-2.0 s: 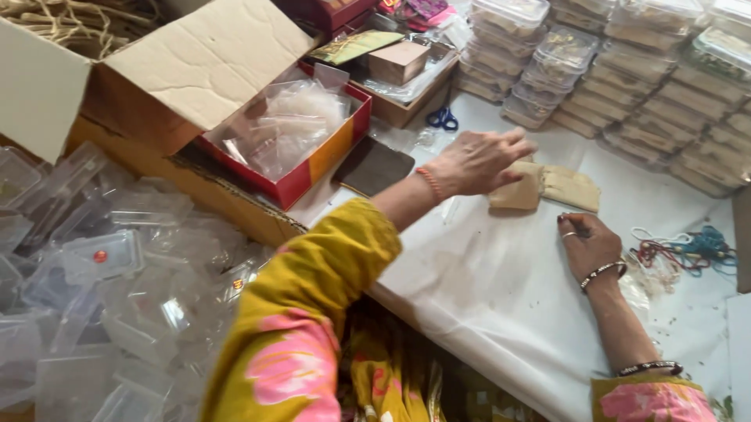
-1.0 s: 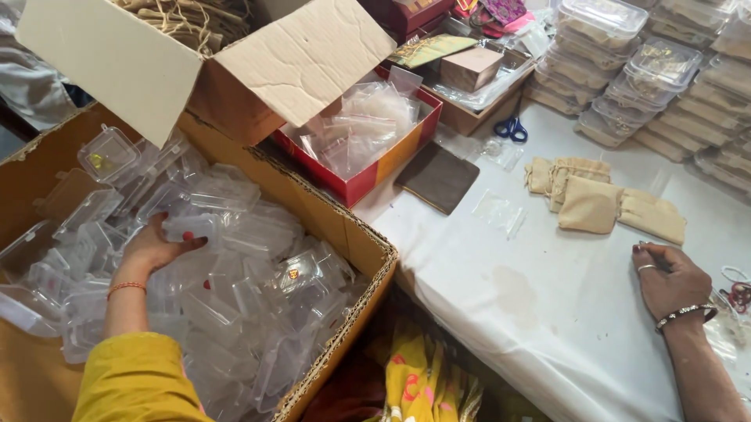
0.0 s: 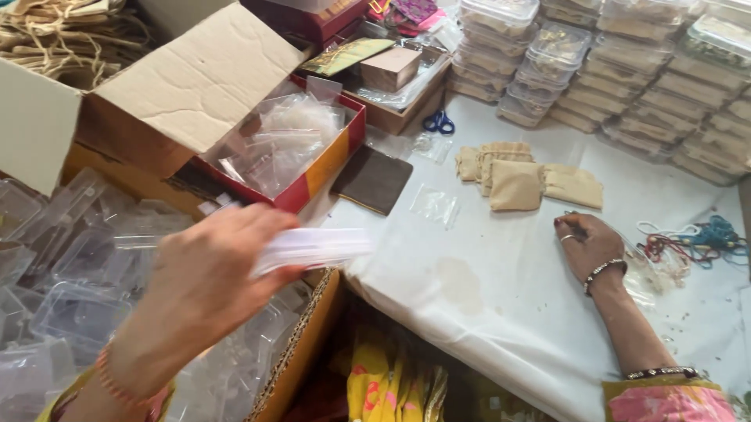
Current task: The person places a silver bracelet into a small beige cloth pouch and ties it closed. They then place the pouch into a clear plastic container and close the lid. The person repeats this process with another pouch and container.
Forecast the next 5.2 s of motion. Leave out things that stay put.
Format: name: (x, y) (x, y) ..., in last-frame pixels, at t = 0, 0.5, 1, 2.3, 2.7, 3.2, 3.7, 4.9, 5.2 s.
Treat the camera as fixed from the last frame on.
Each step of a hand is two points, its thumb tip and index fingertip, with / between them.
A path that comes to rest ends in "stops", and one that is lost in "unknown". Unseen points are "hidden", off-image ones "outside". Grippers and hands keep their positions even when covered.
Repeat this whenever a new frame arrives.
small clear plastic container: (315, 247) (407, 210) stops
lilac-tinted hinged plastic container: hidden hidden (371, 165) (369, 186) stops
lilac-tinted hinged plastic container: (80, 319) (80, 319) (80, 319) (80, 319) (82, 316) (96, 260) (384, 118) (355, 159) (355, 159)
clear hinged plastic container: hidden hidden hidden hidden hidden hidden (293, 147) (415, 143) (415, 143)
left hand: (307, 272)/(298, 221) (361, 173)/(378, 138) (378, 190)/(403, 201) (91, 323)/(47, 333) (91, 337)/(67, 332) (184, 265)/(152, 265) (409, 223)/(379, 215) (577, 220)/(590, 208) (550, 194)/(556, 188)
right hand: (560, 227)/(564, 221) (558, 228)/(561, 223) (555, 227)/(558, 225) (557, 229)/(558, 226) (554, 231)/(556, 228) (554, 234)/(556, 232) (552, 234)/(554, 231) (552, 240)/(556, 228) (551, 237)/(550, 231)

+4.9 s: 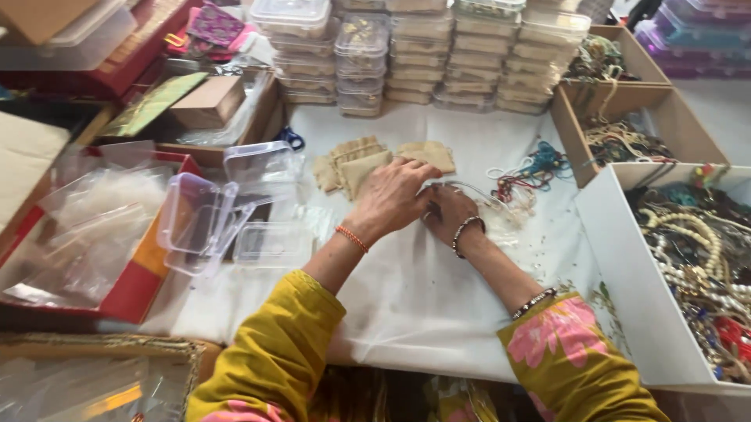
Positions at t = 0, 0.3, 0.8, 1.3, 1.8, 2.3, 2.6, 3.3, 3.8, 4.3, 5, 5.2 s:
beige cloth drawstring pouch: (361, 171) (361, 171) (361, 171) (361, 171) (383, 172) (401, 178) (403, 178) (406, 191) (399, 194) (402, 201) (426, 186) (422, 193)
left hand: (429, 191)/(436, 175) (404, 172)/(408, 164) (475, 245)/(479, 222) (454, 212)/(446, 187) (389, 183)/(370, 140) (411, 198)/(402, 170) (414, 193)/(410, 175) (416, 204)/(409, 180) (410, 187)/(403, 190) (384, 162)/(404, 188) (421, 191)/(416, 178) (423, 190)/(420, 183)
right hand: (428, 210)/(427, 198) (424, 208)/(422, 203) (416, 223)/(412, 203) (419, 220)/(421, 194) (422, 206)/(421, 199) (424, 201)/(428, 176) (422, 198)/(435, 164) (418, 205)/(425, 179) (415, 210)/(424, 167) (424, 225)/(402, 189) (444, 179)/(438, 169) (433, 186)/(436, 168)

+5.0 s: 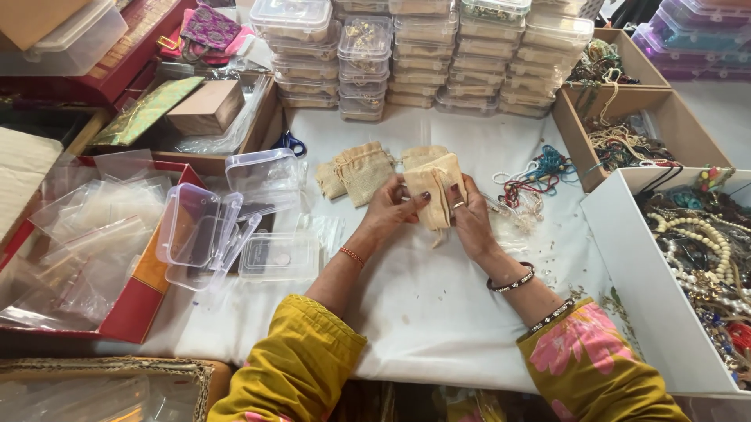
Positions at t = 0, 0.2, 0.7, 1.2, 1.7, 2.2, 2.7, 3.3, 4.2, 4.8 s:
clear hinged plastic container: (265, 179) (265, 179) (265, 179) (283, 173) (369, 133) (400, 209) (429, 226) (419, 193) (345, 150) (262, 146)
beige cloth drawstring pouch: (434, 192) (431, 200) (430, 196) (425, 198) (428, 196) (437, 187) (438, 187) (483, 164) (479, 172) (458, 178)
left hand: (428, 196)/(421, 183) (429, 195)/(425, 188) (409, 184)/(390, 160) (269, 170)/(267, 146) (352, 132)/(320, 117) (400, 191)/(380, 178) (419, 211)/(410, 193) (395, 179)/(395, 188) (312, 155)/(304, 141) (317, 156)/(252, 142)
right hand: (451, 185)/(444, 174) (440, 192)/(442, 173) (420, 209)/(429, 175) (418, 210)/(428, 179) (423, 208)/(430, 181) (426, 204)/(434, 174) (427, 202)/(436, 175) (469, 177)/(505, 160) (468, 177)/(493, 165) (447, 186)/(467, 166)

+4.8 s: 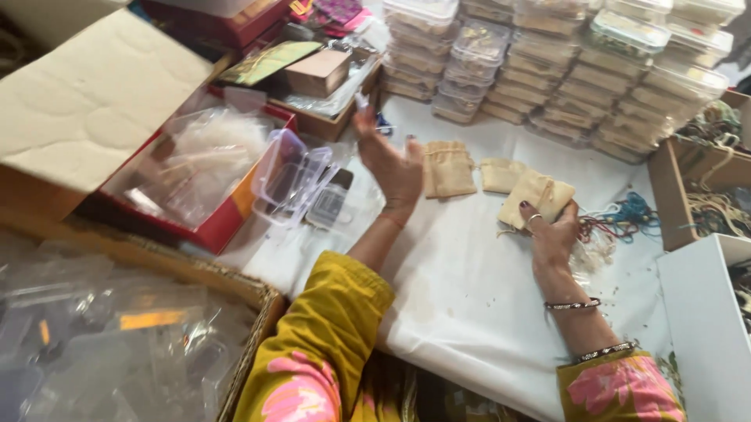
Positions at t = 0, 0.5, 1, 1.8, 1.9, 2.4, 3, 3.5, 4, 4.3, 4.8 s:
clear hinged plastic container: (366, 117) (373, 134) (380, 150) stops
larger clear plastic container: hidden outside outside (22, 339) (4, 350) outside outside (482, 216) (467, 235) (467, 235) (475, 222)
beige cloth drawstring pouch: (536, 200) (537, 194) (539, 191) (537, 190) (538, 190) (533, 187) (541, 191) (539, 197) (527, 209) (533, 206) (552, 201)
left hand: (411, 140)/(360, 111) (442, 129)/(453, 81) outside (43, 370)/(24, 368) outside outside outside (453, 158)/(466, 183) (450, 140)/(469, 151) (429, 158)/(419, 137) (455, 207)/(457, 193)
right hand: (523, 205)/(549, 191) (522, 198)/(551, 180) (541, 194)/(538, 189) (538, 190)/(536, 184) (539, 190)/(536, 186) (537, 192)/(537, 189) (530, 201)/(559, 184) (517, 203)/(545, 192) (516, 213)/(544, 197) (520, 212)/(546, 200) (552, 203)/(569, 195)

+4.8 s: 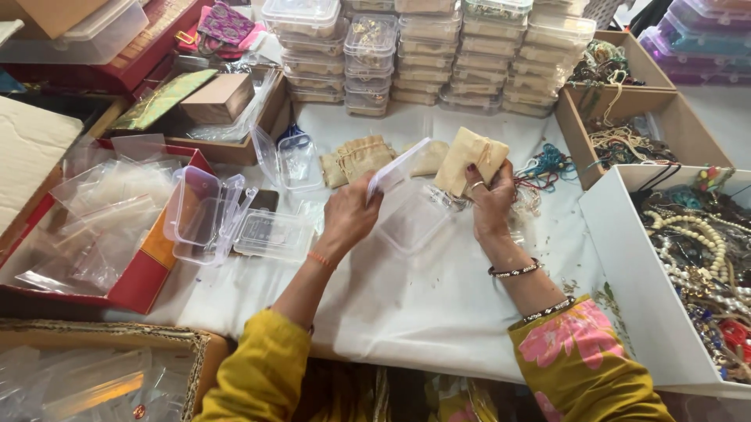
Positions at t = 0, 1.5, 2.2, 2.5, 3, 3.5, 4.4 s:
larger clear plastic container: (408, 202) (418, 193) stops
beige cloth drawstring pouch: (471, 163) (416, 206) (415, 205) (408, 203) (408, 203) (408, 202) (417, 202)
left hand: (381, 192)/(381, 178) (391, 200)/(381, 161) (389, 205)/(389, 175) (388, 198)/(386, 176) (397, 201)/(389, 179) (386, 189)/(381, 178) (394, 207)/(383, 160)
right hand: (470, 165)/(485, 153) (442, 189)/(451, 189) (431, 193)/(443, 199) (402, 238)/(414, 231) (411, 218)/(422, 216) (406, 223)/(415, 224) (455, 180)/(442, 192)

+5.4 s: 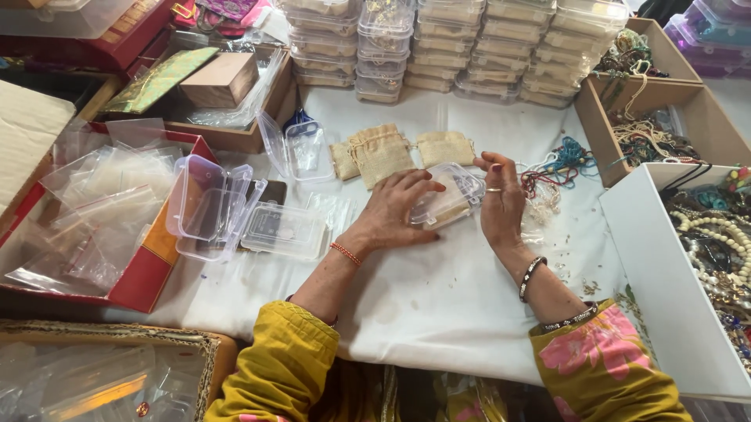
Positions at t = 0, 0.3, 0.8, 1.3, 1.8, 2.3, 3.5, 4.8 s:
larger clear plastic container: (444, 196) (441, 195) (428, 182) (428, 181) (434, 185) stops
beige cloth drawstring pouch: (444, 202) (441, 200) (428, 187) (428, 184) (434, 188) stops
left hand: (434, 237)/(440, 187) (427, 233)/(437, 185) (412, 191)/(411, 160) (413, 181)/(406, 148) (424, 191)/(413, 154) (422, 192)/(419, 161) (421, 188)/(410, 156) (420, 186)/(405, 147)
right hand: (495, 163)/(485, 156) (482, 165)/(472, 162) (438, 196)/(458, 156) (438, 196)/(457, 155) (445, 190)/(464, 154) (448, 187)/(465, 155) (446, 186)/(460, 163) (453, 187)/(466, 158)

